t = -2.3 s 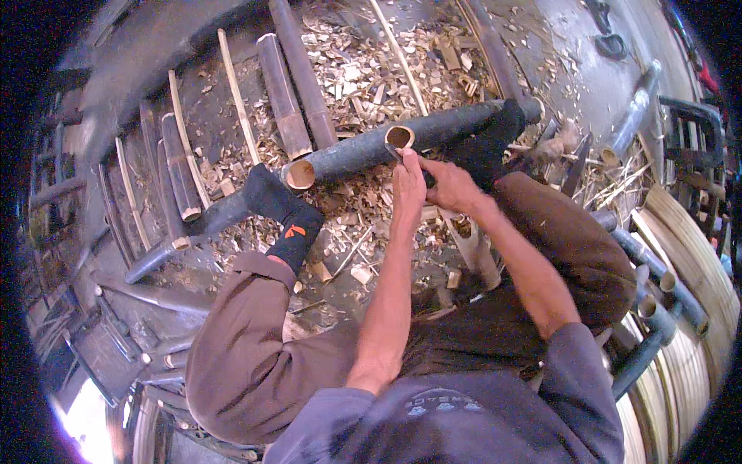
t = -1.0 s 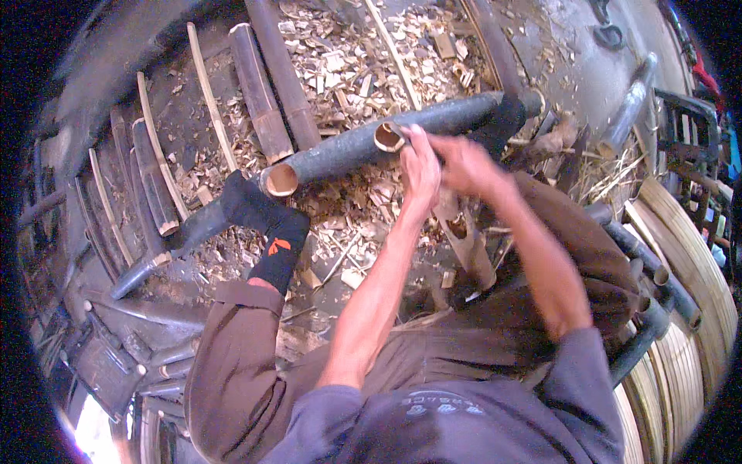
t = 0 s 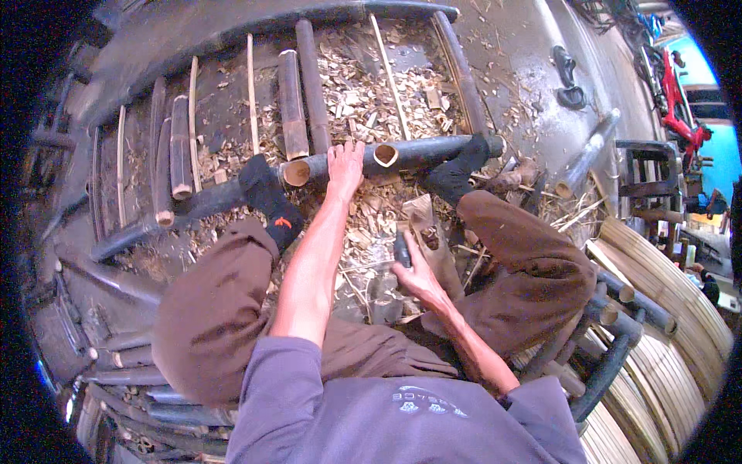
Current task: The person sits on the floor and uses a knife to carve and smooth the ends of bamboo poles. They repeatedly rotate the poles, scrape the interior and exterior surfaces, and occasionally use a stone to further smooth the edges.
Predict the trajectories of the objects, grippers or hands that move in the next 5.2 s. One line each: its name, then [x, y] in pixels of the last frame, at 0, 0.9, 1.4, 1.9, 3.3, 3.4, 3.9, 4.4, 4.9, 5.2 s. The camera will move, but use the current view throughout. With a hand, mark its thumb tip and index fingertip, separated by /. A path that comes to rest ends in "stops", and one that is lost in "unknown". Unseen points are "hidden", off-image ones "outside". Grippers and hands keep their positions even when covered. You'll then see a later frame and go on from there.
carving knife with black wrapped handle: [402, 249] [363, 122] [373, 136] [365, 140] [321, 173] [353, 142] [332, 160] [400, 134] [366, 132] [401, 139]
left hand: [357, 163]/[360, 147] [322, 103]/[344, 100] [375, 95]/[379, 99] [347, 98]/[353, 98] [304, 144]/[304, 136] [342, 125]/[340, 119] [322, 151]/[316, 147] [390, 91]/[376, 88] [341, 99]/[338, 103] [415, 96]/[412, 97]
right hand: [393, 262]/[409, 231] [357, 95]/[355, 117] [370, 103]/[374, 103] [359, 110]/[355, 112] [320, 155]/[316, 154] [344, 133]/[340, 133] [325, 157]/[322, 146] [397, 104]/[385, 110] [354, 108]/[345, 111] [414, 110]/[400, 113]

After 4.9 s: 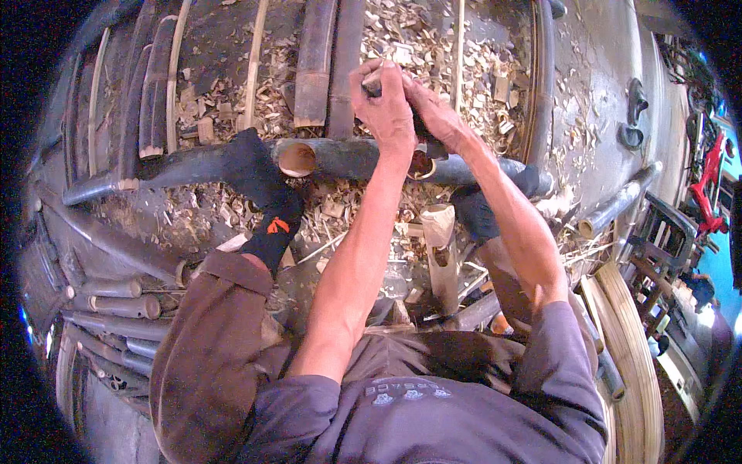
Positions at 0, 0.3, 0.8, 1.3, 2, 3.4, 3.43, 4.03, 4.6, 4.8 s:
carving knife with black wrapped handle: [414, 118] [452, 134] [433, 125] [386, 126] [485, 150] [441, 183] [445, 187] [456, 202] [433, 192] [385, 169]
left hand: [391, 64]/[385, 65] [492, 90]/[485, 85] [461, 74]/[450, 77] [353, 81]/[359, 77] [474, 118]/[453, 142] [448, 151]/[458, 172] [453, 157]/[454, 180] [468, 177]/[445, 193] [440, 168]/[417, 186] [411, 167]/[375, 174]
right hand: [406, 80]/[389, 75] [483, 104]/[459, 95] [456, 85]/[429, 84] [366, 97]/[367, 86] [511, 152]/[518, 147] [441, 189]/[442, 163] [438, 194]/[441, 164] [437, 209]/[444, 173] [416, 205]/[420, 166] [384, 195]/[385, 166]

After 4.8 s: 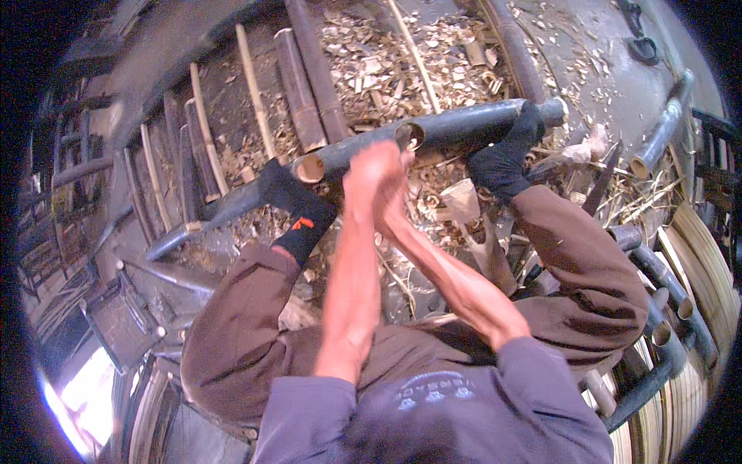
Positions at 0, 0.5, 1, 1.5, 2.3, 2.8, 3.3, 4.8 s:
carving knife with black wrapped handle: [391, 162] [410, 173] [435, 172] [419, 171] [461, 179] [408, 85] [392, 105] [371, 128]
left hand: [413, 153]/[390, 170] [413, 153]/[404, 173] [441, 152]/[431, 170] [429, 150]/[418, 170] [401, 130]/[400, 131] [344, 75]/[375, 72] [346, 69]/[358, 67] [332, 102]/[345, 95]
right hand: [388, 183]/[390, 160] [393, 183]/[407, 145] [412, 173]/[425, 141] [405, 178]/[415, 143] [458, 195]/[475, 142] [394, 47]/[385, 67] [360, 72]/[363, 91] [344, 107]/[349, 103]

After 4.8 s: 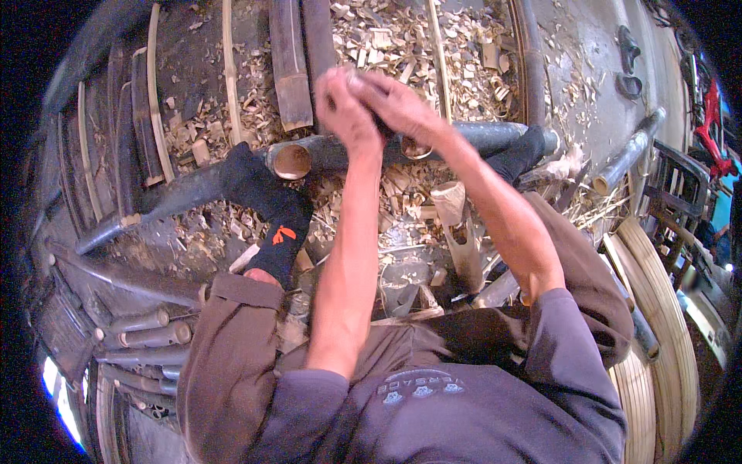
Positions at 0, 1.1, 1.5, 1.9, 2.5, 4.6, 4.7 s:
carving knife with black wrapped handle: [378, 116] [368, 142] [411, 93] [464, 131] [435, 201] [409, 182] [385, 183]
left hand: [336, 76]/[351, 69] [332, 114]/[328, 113] [424, 37]/[431, 43] [522, 96]/[504, 93] [457, 199]/[431, 178] [422, 155]/[402, 166] [403, 159]/[375, 168]
right hand: [355, 87]/[350, 80] [345, 113]/[331, 119] [430, 51]/[432, 53] [482, 95]/[490, 90] [409, 204]/[459, 170] [393, 194]/[404, 142] [364, 170]/[396, 130]

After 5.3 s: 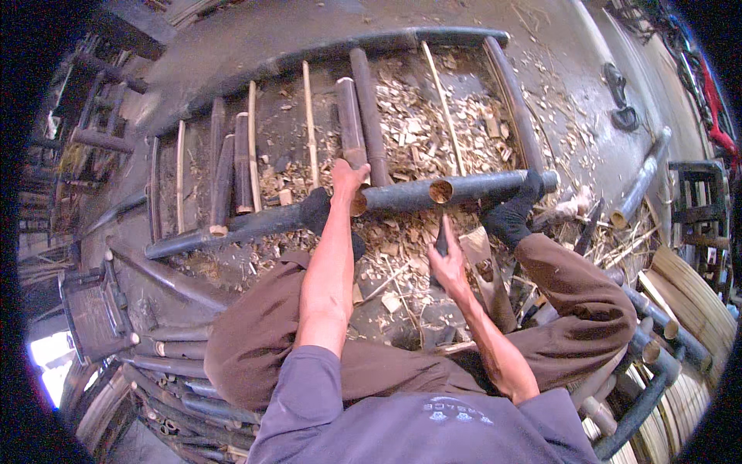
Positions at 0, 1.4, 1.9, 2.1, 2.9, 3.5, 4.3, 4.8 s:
carving knife with black wrapped handle: [441, 249] [430, 280] stops
short dark bamboo tube: [352, 128] [427, 144] [461, 150] [475, 147] [475, 160] [476, 167] [482, 164] [443, 161]
curved wooden club mallet: [561, 211] [578, 209] [681, 164] [498, 116] [673, 57] [520, 132] [554, 156] [580, 192]
left hand: [378, 164]/[353, 162] [437, 125]/[414, 108] [493, 156]/[467, 120] [500, 161]/[474, 121] [507, 161]/[472, 130] [503, 171]/[471, 138] [494, 180]/[469, 150] [418, 192]/[415, 184]
right hand: [436, 246]/[454, 214] [569, 202]/[571, 201] [663, 175]/[694, 174] [549, 181]/[572, 123] [630, 140]/[644, 123] [555, 197]/[574, 144] [544, 224]/[584, 183] [565, 195]/[586, 202]

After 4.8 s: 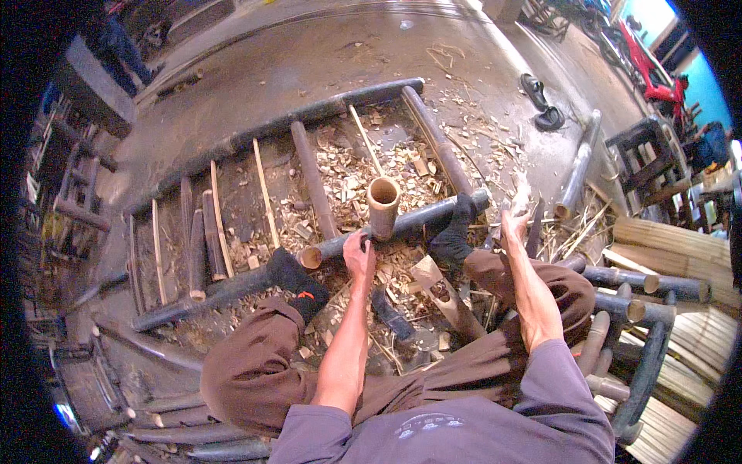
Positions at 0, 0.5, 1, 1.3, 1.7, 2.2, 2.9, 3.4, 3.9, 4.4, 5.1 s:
short dark bamboo tube: [384, 209] [388, 208] [406, 212] [396, 221] [410, 214] [409, 217] hidden hidden hidden hidden hidden
curved wooden club mallet: [517, 203] [502, 214] stops
left hand: [368, 240]/[364, 234] [362, 174]/[394, 175] [388, 182]/[401, 192] [386, 187]/[398, 194] [399, 175]/[410, 179] [404, 171]/[416, 181] [367, 236]/[348, 216] [335, 270]/[320, 243] [341, 272]/[328, 243] [341, 268]/[330, 238] [212, 240]/[210, 219]
right hand: [503, 209]/[525, 210] [434, 189]/[423, 184] [425, 187]/[389, 193] [417, 193]/[397, 198] [434, 208]/[414, 213] [429, 194]/[411, 203] [538, 204]/[533, 215] [539, 185]/[539, 191] [390, 254]/[384, 237] [392, 245]/[390, 237] [361, 260]/[351, 217]

